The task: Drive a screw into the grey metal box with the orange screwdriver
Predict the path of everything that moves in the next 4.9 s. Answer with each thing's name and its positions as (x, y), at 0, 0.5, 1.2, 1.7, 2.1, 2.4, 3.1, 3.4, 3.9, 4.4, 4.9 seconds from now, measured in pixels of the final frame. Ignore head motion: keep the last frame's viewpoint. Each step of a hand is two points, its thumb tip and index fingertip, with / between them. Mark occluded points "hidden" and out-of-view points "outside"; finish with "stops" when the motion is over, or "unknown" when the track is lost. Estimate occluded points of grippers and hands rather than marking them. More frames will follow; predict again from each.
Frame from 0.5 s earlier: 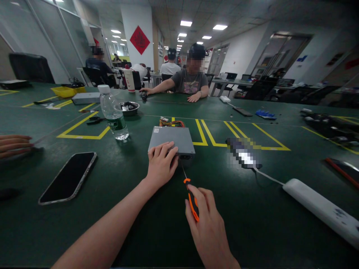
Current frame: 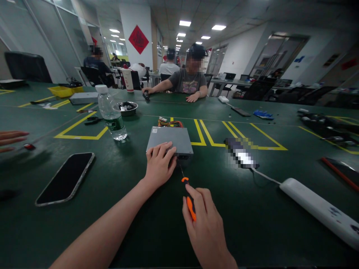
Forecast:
orange and black screwdriver: (187, 190) (189, 191) (204, 189) (201, 188) (198, 188) (196, 187) (192, 189) (195, 188) (196, 188) (194, 188) (192, 189)
right hand: (190, 199)/(187, 187) (188, 202)/(186, 184) (209, 201)/(201, 190) (201, 206)/(198, 188) (199, 209)/(188, 194) (194, 219)/(189, 204) (194, 225)/(186, 208) (198, 227)/(192, 206) (200, 228)/(192, 204) (196, 226)/(186, 207) (191, 226)/(184, 207)

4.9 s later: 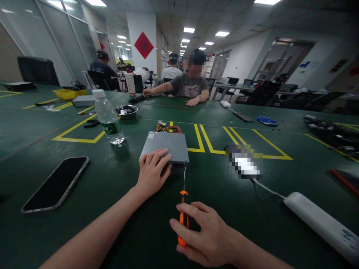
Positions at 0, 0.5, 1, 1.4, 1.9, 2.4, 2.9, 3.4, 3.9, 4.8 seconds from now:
orange and black screwdriver: (184, 203) (184, 202) (183, 202) (177, 205) (176, 203) (176, 202) (174, 202) (176, 202) (174, 202) (172, 203)
right hand: (179, 248)/(173, 223) (180, 245)/(176, 224) (180, 245)/(178, 223) (181, 259)/(179, 231) (175, 247)/(172, 226) (176, 245)/(174, 228) (171, 241)/(175, 230) (175, 243)/(175, 226) (173, 244)/(173, 226) (170, 249)/(170, 225)

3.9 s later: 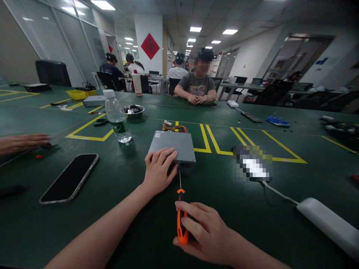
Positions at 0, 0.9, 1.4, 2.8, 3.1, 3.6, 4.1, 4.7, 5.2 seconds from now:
orange and black screwdriver: (181, 201) (180, 202) (182, 201) (183, 201) (180, 201) (181, 202) (184, 201) (184, 201) (201, 200)
right hand: (180, 242)/(180, 224) (177, 247)/(177, 224) (181, 241)/(182, 227) (181, 244)/(180, 227) (178, 247)/(174, 227) (179, 246)/(176, 225) (182, 246)/(181, 225) (185, 250)/(184, 222) (207, 239)/(203, 221)

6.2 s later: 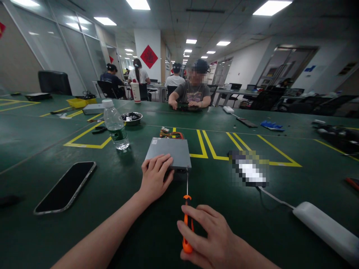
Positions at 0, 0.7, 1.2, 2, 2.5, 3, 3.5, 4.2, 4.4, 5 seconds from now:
orange and black screwdriver: (187, 207) (188, 207) (191, 206) (190, 206) (194, 207) (201, 207) (196, 210) (199, 209) (199, 212) (186, 206)
right hand: (185, 257)/(181, 229) (186, 251)/(186, 228) (191, 252)/(189, 229) (190, 257)/(183, 230) (195, 236)/(189, 225) (201, 226)/(207, 208) (194, 233)/(198, 216) (198, 227)/(202, 216) (198, 230)/(202, 218) (188, 223)/(190, 211)

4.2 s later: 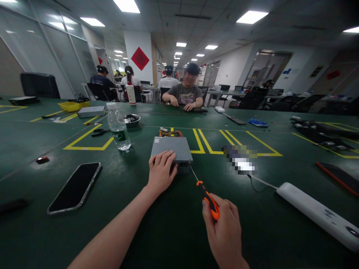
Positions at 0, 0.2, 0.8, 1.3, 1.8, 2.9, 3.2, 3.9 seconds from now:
orange and black screwdriver: (204, 191) (204, 193) (194, 190) (192, 189) (192, 186) (186, 189) (192, 183) (186, 189)
right hand: (205, 204)/(207, 196) (205, 206)/(207, 197) (196, 202)/(197, 194) (193, 202)/(192, 191) (195, 200)/(190, 185) (186, 202)/(184, 188) (194, 194)/(193, 183) (188, 200)/(186, 189)

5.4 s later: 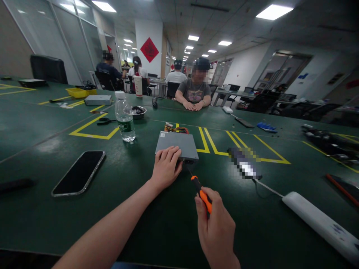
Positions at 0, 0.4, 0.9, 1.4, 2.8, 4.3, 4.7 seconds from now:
orange and black screwdriver: (198, 186) (196, 188) (191, 191) (192, 190) (197, 190) (208, 191) (205, 192)
right hand: (197, 200)/(199, 190) (198, 201)/(198, 191) (190, 206)/(191, 195) (193, 208)/(194, 192) (198, 203)/(202, 196) (212, 205)/(209, 194) (206, 208)/(207, 194)

